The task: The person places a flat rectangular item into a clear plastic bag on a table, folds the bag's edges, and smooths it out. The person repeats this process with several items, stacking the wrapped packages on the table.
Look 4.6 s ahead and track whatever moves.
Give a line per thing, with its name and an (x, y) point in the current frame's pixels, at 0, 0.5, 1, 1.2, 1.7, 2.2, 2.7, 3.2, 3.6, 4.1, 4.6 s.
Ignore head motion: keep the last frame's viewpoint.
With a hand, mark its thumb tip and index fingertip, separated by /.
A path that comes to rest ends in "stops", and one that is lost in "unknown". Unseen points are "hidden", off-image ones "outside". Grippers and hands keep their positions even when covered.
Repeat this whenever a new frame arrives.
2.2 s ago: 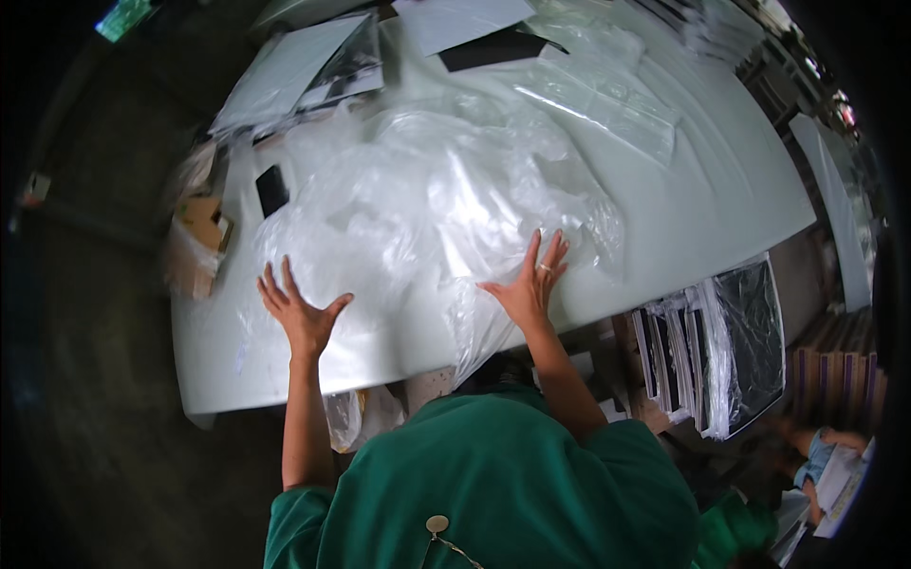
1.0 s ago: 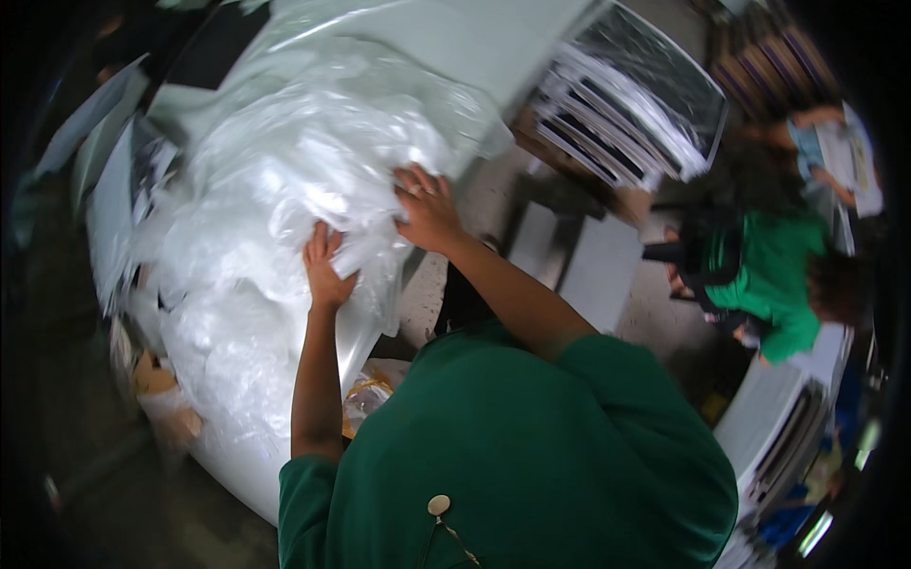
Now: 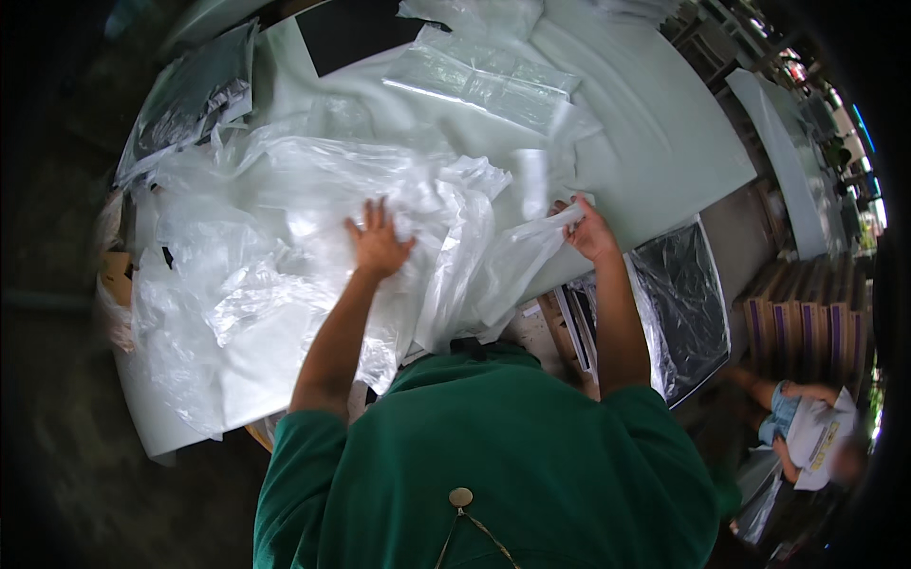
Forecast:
clear plastic bag: (505, 270) (439, 271) (444, 234) (432, 233) (451, 228) (466, 247) (444, 251) (460, 248) (454, 241) (462, 253) (464, 244)
pile of crumpled clear plastic bags: (278, 256) (237, 274) (227, 281) stops
left hand: (410, 241)/(385, 209) (358, 226)/(328, 200) (406, 211)/(412, 217) (429, 234)/(421, 231) (324, 206)/(305, 193) (472, 289)/(471, 274) (458, 312)/(456, 303) (429, 243)/(402, 215) (512, 264)/(499, 227) (443, 217)/(429, 193) (475, 222)/(456, 190)
right hand: (578, 198)/(571, 196) (503, 233)/(494, 213) (504, 224)/(517, 193) (489, 214)/(472, 184) (572, 208)/(567, 203) (569, 193)/(572, 201) (498, 210)/(508, 180) (529, 269)/(547, 229) (488, 226)/(487, 197) (489, 282)/(489, 236) (504, 278)/(507, 232)

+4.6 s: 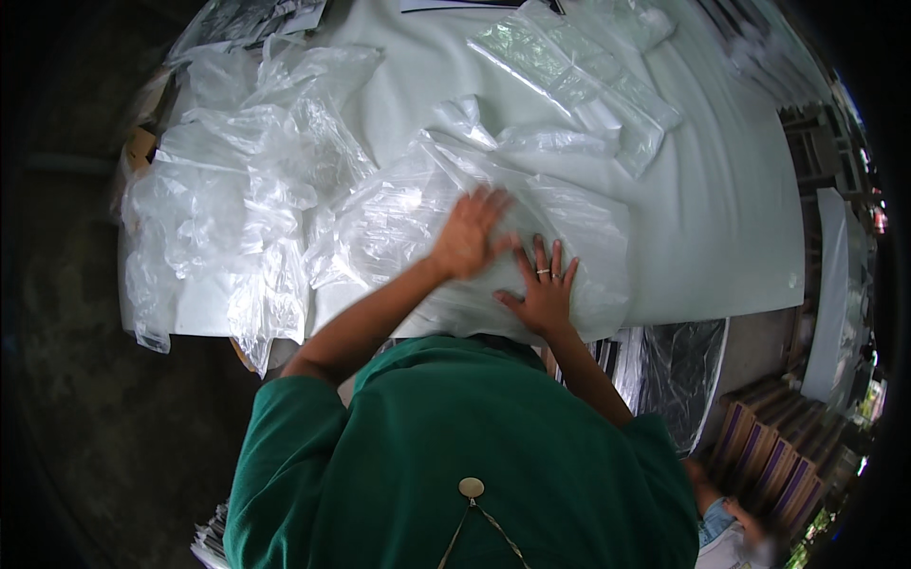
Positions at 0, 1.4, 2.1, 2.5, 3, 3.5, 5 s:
clear plastic bag: (477, 242) (483, 232) (474, 266) (500, 263) (489, 252) (487, 256) (464, 281)
left hand: (496, 225)/(488, 183) (478, 216)/(459, 175) (374, 221)/(355, 206) (421, 239)/(406, 234) (395, 291)/(391, 300) (398, 287)/(394, 293) (443, 262)/(420, 228)
right hand: (506, 291)/(529, 245) (641, 341)/(652, 336) (522, 237)/(533, 208) (434, 201)/(433, 198) (474, 117)/(472, 128) (444, 152)/(429, 143) (412, 222)/(424, 167)

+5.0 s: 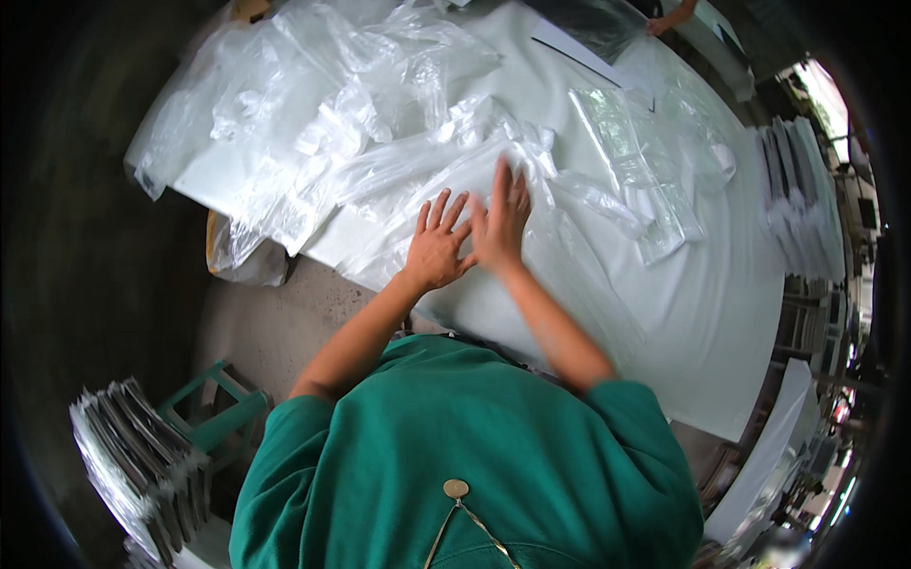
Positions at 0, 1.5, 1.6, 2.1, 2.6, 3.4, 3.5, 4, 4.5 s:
clear plastic bag: (491, 270) (520, 279) (520, 279) (520, 279) (520, 279) (520, 279) (520, 279) hidden hidden
clear plastic bag: (555, 178) (614, 188) (608, 195) (584, 233) (559, 241) (537, 246) (535, 244) (580, 254) (532, 273)
left hand: (475, 249)/(473, 210) (576, 136)/(565, 137) (561, 130)/(547, 134) (567, 182)/(555, 151) (535, 215)/(536, 228) (432, 200)/(438, 219) (426, 200)/(419, 195) (504, 219)/(488, 243) (408, 204)/(397, 209)
right hand: (475, 199)/(511, 163) (656, 211)/(651, 212) (673, 222)/(665, 224) (567, 224)/(565, 210) (577, 238)/(570, 222) (641, 222)/(634, 217) (643, 222)/(631, 219) (662, 205)/(648, 202) (616, 241)/(629, 235)

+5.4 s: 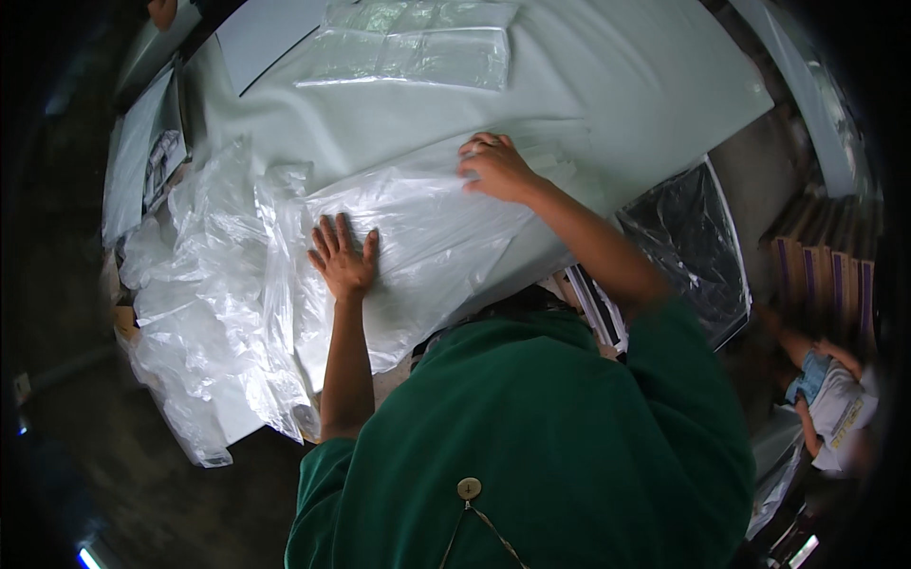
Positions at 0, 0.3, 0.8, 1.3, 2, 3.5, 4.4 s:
clear plastic bag: (427, 235) (445, 232) (477, 258) (518, 236) (492, 163) (447, 240) (447, 240)
clear plastic bag: hidden hidden hidden hidden hidden (288, 258) (326, 207)
right hand: (465, 171)/(467, 151) (550, 63)/(524, 82) (620, 239)/(624, 234) (573, 169)/(585, 165) (451, 244)/(440, 188) (452, 170)/(449, 127) (336, 120)/(315, 118)

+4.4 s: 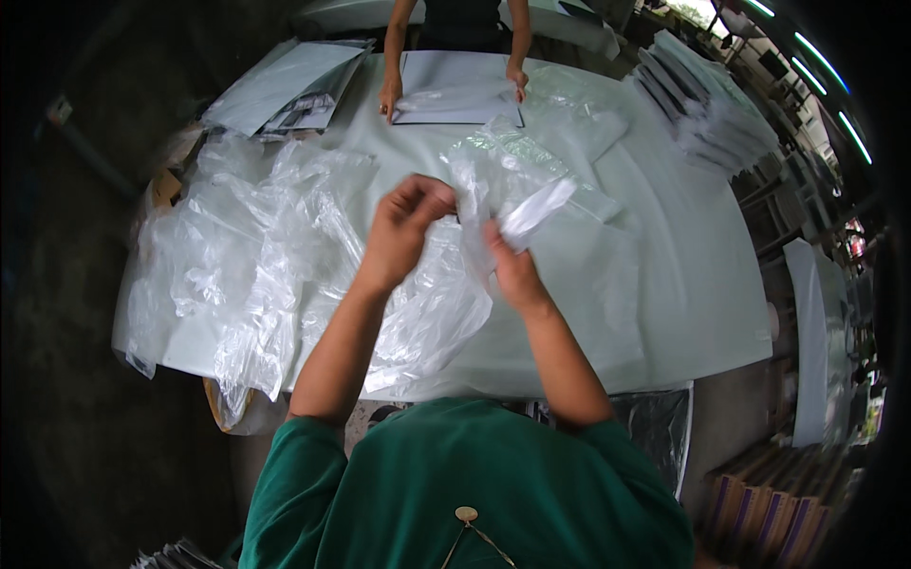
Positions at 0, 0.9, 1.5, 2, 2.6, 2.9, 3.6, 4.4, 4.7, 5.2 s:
clear plastic bag: (455, 270) (482, 219) (451, 224) (522, 212) (533, 233) (598, 279) (537, 310) (526, 304) (520, 295) (524, 301)
left hand: (437, 194)/(439, 185) (343, 139)/(358, 148) (298, 132)/(308, 134) (300, 152)/(305, 157) (172, 49)/(161, 55) (301, 241)/(314, 228) (305, 250)/(299, 248) (397, 217)/(393, 229) (415, 216)/(392, 214) (406, 232)/(394, 235)
right hand: (502, 222)/(483, 206) (623, 177)/(610, 168) (590, 192)/(585, 177) (675, 157)/(648, 166) (606, 246)/(603, 235) (662, 309)/(670, 226) (543, 312)/(544, 297) (628, 275)/(621, 282) (619, 277)/(616, 283) (633, 285)/(629, 285)

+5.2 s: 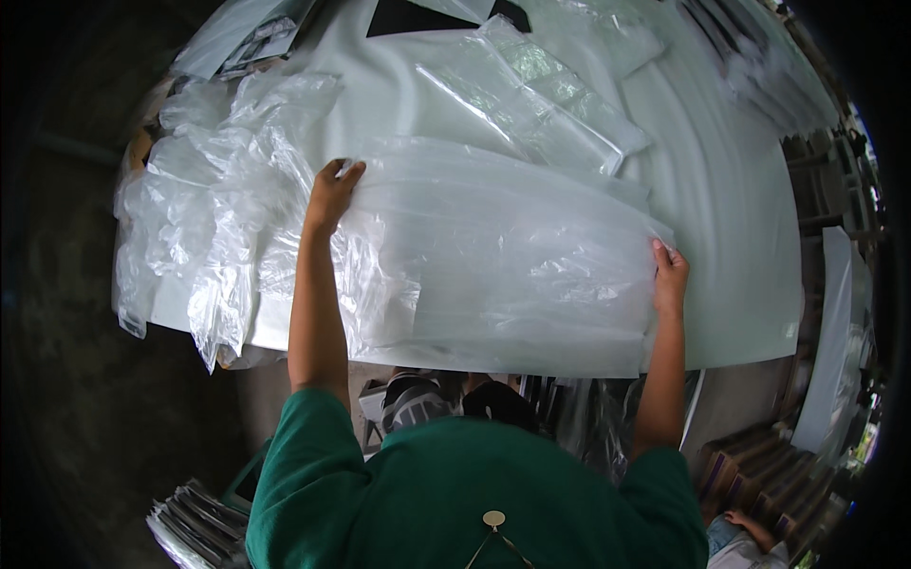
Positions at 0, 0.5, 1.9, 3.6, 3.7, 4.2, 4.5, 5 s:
clear plastic bag: (498, 256) (493, 272) (510, 309) (282, 333) stops
clear plastic bag: hidden hidden hidden (234, 253) (229, 279) (295, 299) (336, 270) (317, 266)
left hand: (363, 162)/(355, 164) (480, 240)/(457, 194) (501, 320)/(510, 304) (245, 236)/(235, 240) (249, 251)/(245, 253) (266, 273)/(295, 236) (277, 231)/(290, 247) (272, 237)/(277, 237)
right hand: (654, 241)/(650, 239) (633, 238)/(638, 239) (632, 297)/(608, 290) (309, 261)/(296, 235) (272, 268)/(267, 240) (360, 220)/(333, 203) (475, 267)/(450, 269) (359, 259)/(369, 245)

